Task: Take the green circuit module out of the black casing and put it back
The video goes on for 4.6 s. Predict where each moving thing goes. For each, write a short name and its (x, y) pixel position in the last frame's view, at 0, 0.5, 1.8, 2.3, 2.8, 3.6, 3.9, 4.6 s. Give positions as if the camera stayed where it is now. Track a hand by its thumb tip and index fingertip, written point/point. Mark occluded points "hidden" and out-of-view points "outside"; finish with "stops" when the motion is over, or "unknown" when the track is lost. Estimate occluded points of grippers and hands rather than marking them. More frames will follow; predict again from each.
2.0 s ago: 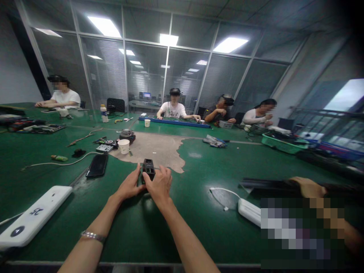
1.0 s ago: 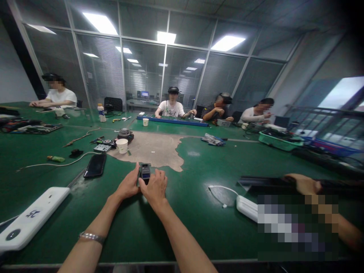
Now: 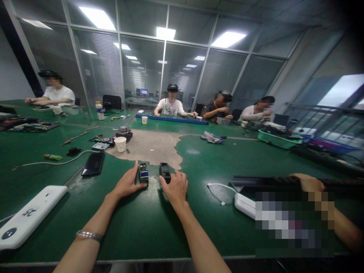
black plastic casing: (165, 172) (164, 173) (143, 172) (144, 171) (167, 163) (165, 172) (165, 172) (155, 166)
right hand: (163, 176)/(169, 177) (161, 178)/(172, 173) (138, 177)/(149, 175) (139, 176)/(148, 173) (165, 164)/(171, 164) (161, 178)/(170, 176) (162, 179)/(172, 175) (153, 170)/(159, 170)

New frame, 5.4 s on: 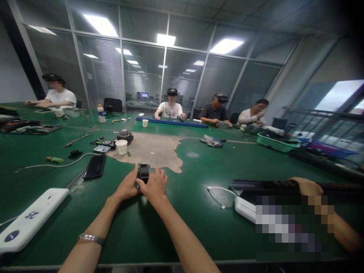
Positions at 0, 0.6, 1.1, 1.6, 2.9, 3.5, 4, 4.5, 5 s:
black plastic casing: (144, 173) (144, 174) (163, 169) (165, 174) (162, 172) (145, 169) (144, 174) (144, 172) (172, 167)
right hand: (139, 179)/(149, 177) (139, 177)/(148, 176) (162, 169)/(167, 172) (163, 179)/(169, 179) (162, 175)/(167, 176) (141, 174)/(150, 174) (138, 180)/(149, 177) (141, 175)/(148, 175) (170, 170)/(176, 170)

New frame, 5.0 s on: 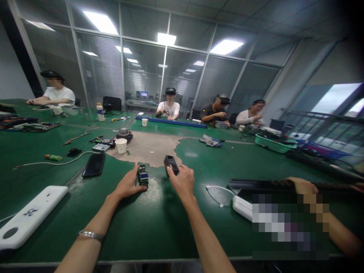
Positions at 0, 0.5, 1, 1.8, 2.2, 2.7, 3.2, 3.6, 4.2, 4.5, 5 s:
black plastic casing: (171, 165) (168, 173) (167, 175) (158, 169) (145, 168) (144, 173) (144, 173) (145, 167) (167, 174) stops
right hand: (170, 168)/(175, 168) (166, 177)/(171, 179) (170, 174)/(177, 176) (158, 173)/(162, 174) (143, 172)/(150, 173) (141, 176)/(149, 178) (140, 180)/(149, 178) (144, 171)/(150, 170) (165, 178)/(170, 179) (161, 182)/(171, 180) (163, 181)/(170, 180)

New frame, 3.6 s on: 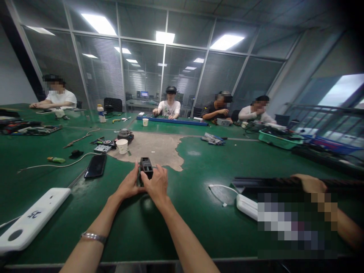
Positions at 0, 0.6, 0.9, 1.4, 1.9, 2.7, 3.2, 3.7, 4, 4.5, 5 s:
black plastic casing: (146, 168) (168, 174) (166, 175) (166, 175) (148, 169) (145, 174) (144, 174) (164, 162) (169, 171) (168, 174) (166, 173)
right hand: (144, 172)/(151, 170) (166, 178)/(172, 179) (162, 182)/(172, 180) (165, 181)/(171, 180) (146, 173)/(153, 172) (139, 178)/(150, 176) (140, 179)/(149, 178) (163, 165)/(169, 166) (167, 174)/(172, 177) (163, 179)/(174, 181) (165, 174)/(171, 176)

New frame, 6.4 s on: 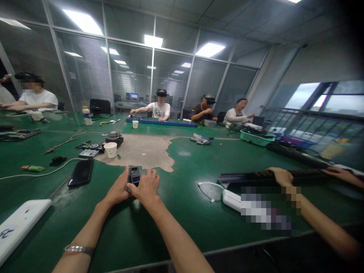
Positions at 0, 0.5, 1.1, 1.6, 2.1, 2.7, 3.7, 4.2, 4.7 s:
black plastic casing: (135, 177) (135, 171) (156, 176) (156, 176) (145, 170) (135, 176) (135, 177) (136, 177) (137, 170)
right hand: (129, 182)/(141, 178) (132, 175)/(141, 173) (153, 180)/(160, 178) (151, 182)/(162, 179) (144, 174)/(151, 175) (131, 183)/(142, 179) (132, 182)/(140, 179) (131, 183)/(141, 179) (133, 176)/(141, 173)

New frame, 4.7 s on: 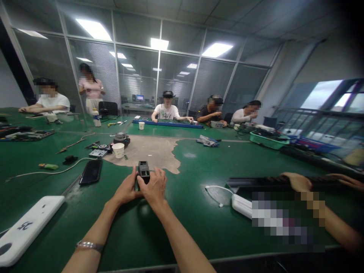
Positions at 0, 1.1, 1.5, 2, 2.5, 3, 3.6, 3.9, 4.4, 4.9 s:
black plastic casing: (144, 171) (166, 179) (147, 172) (143, 174) (143, 178) (143, 175) (167, 177) (167, 178) (167, 179) (146, 172)
right hand: (140, 177)/(148, 175) (162, 184)/(170, 183) (144, 175)/(152, 174) (139, 178)/(149, 175) (136, 185)/(149, 180) (139, 179)/(147, 177) (165, 181)/(170, 181) (162, 185)/(173, 182) (164, 184)/(171, 183) (143, 176)/(151, 175)

